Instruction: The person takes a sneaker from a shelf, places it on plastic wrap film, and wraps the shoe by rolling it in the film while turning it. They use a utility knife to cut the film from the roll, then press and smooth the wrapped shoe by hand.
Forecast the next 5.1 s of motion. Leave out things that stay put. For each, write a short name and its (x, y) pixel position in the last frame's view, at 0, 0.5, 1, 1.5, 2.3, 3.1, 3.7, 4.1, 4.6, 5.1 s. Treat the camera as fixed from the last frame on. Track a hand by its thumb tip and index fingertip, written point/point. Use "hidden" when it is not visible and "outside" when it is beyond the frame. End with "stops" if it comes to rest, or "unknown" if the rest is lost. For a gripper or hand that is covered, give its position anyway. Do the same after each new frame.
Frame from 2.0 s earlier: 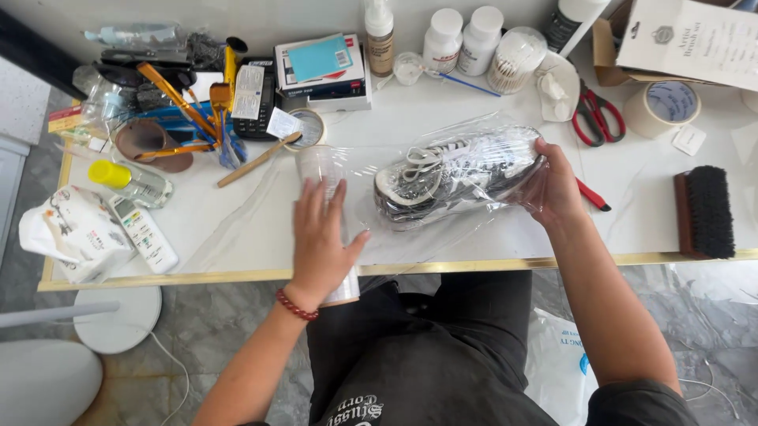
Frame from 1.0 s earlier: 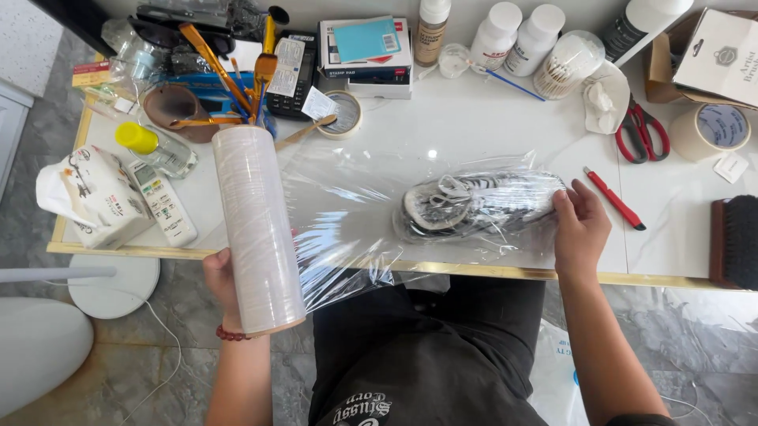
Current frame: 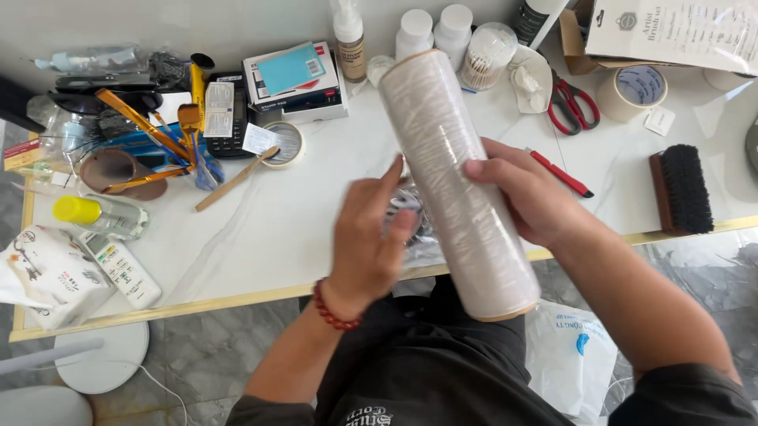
black and white sneaker: (412, 215) (438, 198) (442, 185) (457, 179) (358, 214) (341, 223) stops
roll of clear plastic wrap: (459, 185) (539, 158) (550, 161) (541, 162) (491, 168) (472, 175) stops
red utility knife: (560, 173) (560, 173) (560, 173) (560, 173) (560, 173) (539, 123) (421, 150) (420, 153) (419, 158) (427, 177)
left hand: (400, 210)/(370, 154) (406, 249)/(383, 177) (403, 244)/(384, 173) (442, 230)/(428, 153) (343, 258)/(340, 188) (474, 246)/(478, 179) (419, 208)/(400, 173) (415, 217)/(398, 173) (415, 225)/(398, 177) (411, 223)/(398, 175)
right hand: (476, 162)/(446, 151) (557, 132)/(534, 130) (531, 154)/(551, 134) (525, 154)/(560, 107) (485, 197)/(488, 151) (551, 140)/(550, 137) (429, 177)/(431, 150) (428, 188)/(431, 157) (425, 196)/(427, 157) (431, 212)/(437, 180)

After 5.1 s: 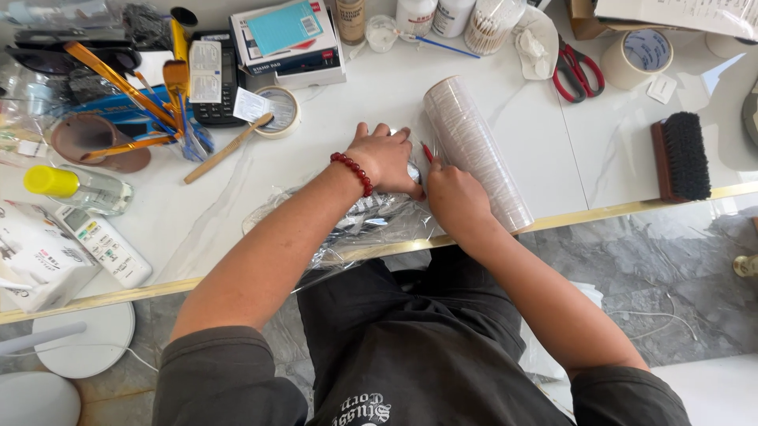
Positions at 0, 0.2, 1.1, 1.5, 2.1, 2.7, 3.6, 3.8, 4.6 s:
roll of clear plastic wrap: (477, 154) (477, 154) (477, 154) (477, 154) (475, 160) (555, 124) (701, 84) (689, 78) (607, 141)
red utility knife: (430, 159) (435, 184) (456, 217) (484, 262) (507, 132) (602, 104) (751, 140) (712, 150) (512, 130)
left hand: (420, 206)/(403, 156) (417, 206)/(402, 155) (416, 206)/(402, 154) (415, 204)/(399, 157) (414, 204)/(404, 149) (430, 201)/(421, 139) (418, 200)/(418, 138) (370, 197)/(366, 132) (294, 275)/(252, 202)
right hand: (437, 194)/(442, 162) (451, 214)/(446, 185) (478, 254)/(470, 218) (513, 302)/(498, 262) (475, 180)/(506, 173) (548, 150)/(574, 129) (659, 137)/(698, 162) (625, 126)/(666, 158) (505, 145)/(525, 150)

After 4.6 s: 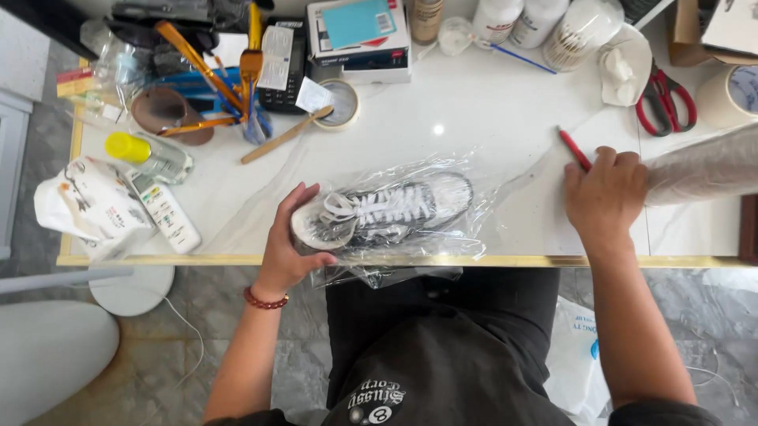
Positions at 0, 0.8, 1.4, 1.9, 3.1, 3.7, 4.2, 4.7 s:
black and white sneaker: (383, 212) (370, 210) (371, 172) (388, 169) (403, 223) (398, 226) (407, 233) (407, 239)
left hand: (333, 264)/(303, 186) (328, 256)/(304, 192) (324, 237)/(307, 186) (352, 227)/(323, 189) (375, 257)/(334, 201) (376, 241)/(380, 213) (407, 243)/(407, 213) (396, 271)/(348, 218)
right hand: (567, 167)/(588, 176) (459, 174)/(438, 168) (486, 217)/(467, 172) (405, 222)/(408, 210) (469, 206)/(465, 194) (417, 240)/(403, 209) (415, 251)/(418, 194) (421, 276)/(422, 191)

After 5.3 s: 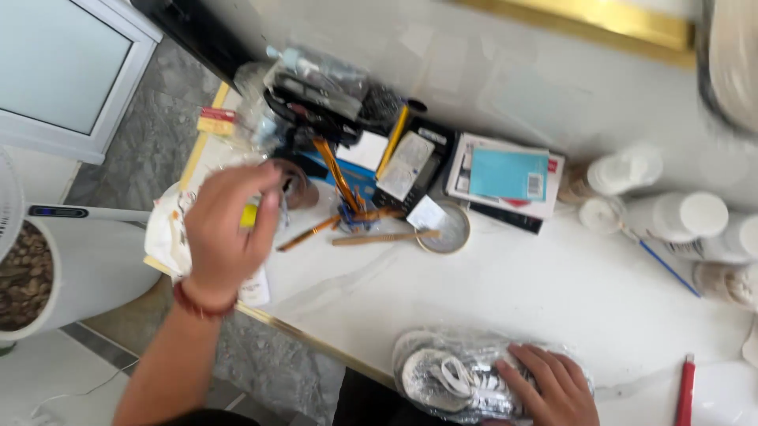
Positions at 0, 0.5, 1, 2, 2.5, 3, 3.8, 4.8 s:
black and white sneaker: (486, 379) (477, 316) (477, 316) outside outside outside outside outside
left hand: (282, 200)/(280, 179) (316, 133)/(322, 111) (288, 165)/(279, 137) outside outside outside outside outside
right hand: (490, 415)/(505, 359) (489, 250)/(496, 216) (392, 156)/(380, 135) outside outside outside outside outside

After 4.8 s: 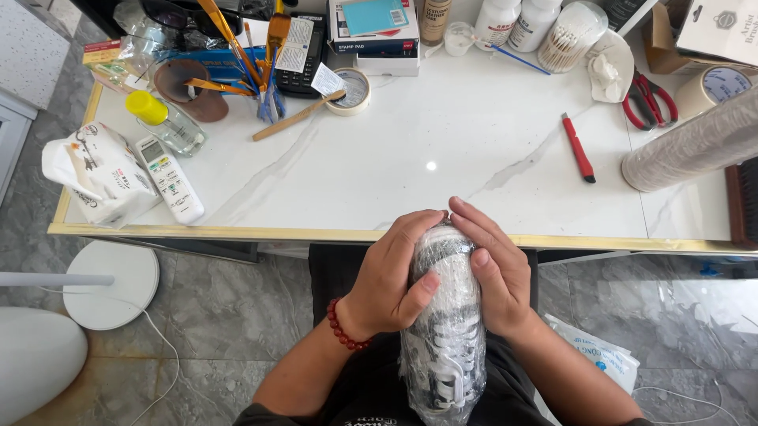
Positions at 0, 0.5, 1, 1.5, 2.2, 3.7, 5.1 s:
black and white sneaker: (443, 319) (436, 332) (400, 294) (457, 235) (413, 223) (525, 229) (491, 237)
left hand: (434, 271)/(432, 213) (409, 237)/(455, 221) (365, 200)/(385, 209) (366, 203)/(382, 198) (333, 216)/(340, 208) (500, 295)/(463, 220) (498, 256)/(462, 202)
right hand: (480, 250)/(455, 216) (457, 280)/(453, 243) (500, 347)/(466, 282) (517, 256)/(555, 203) (455, 237)/(514, 160) (587, 241)/(549, 201) (552, 220)/(520, 187)

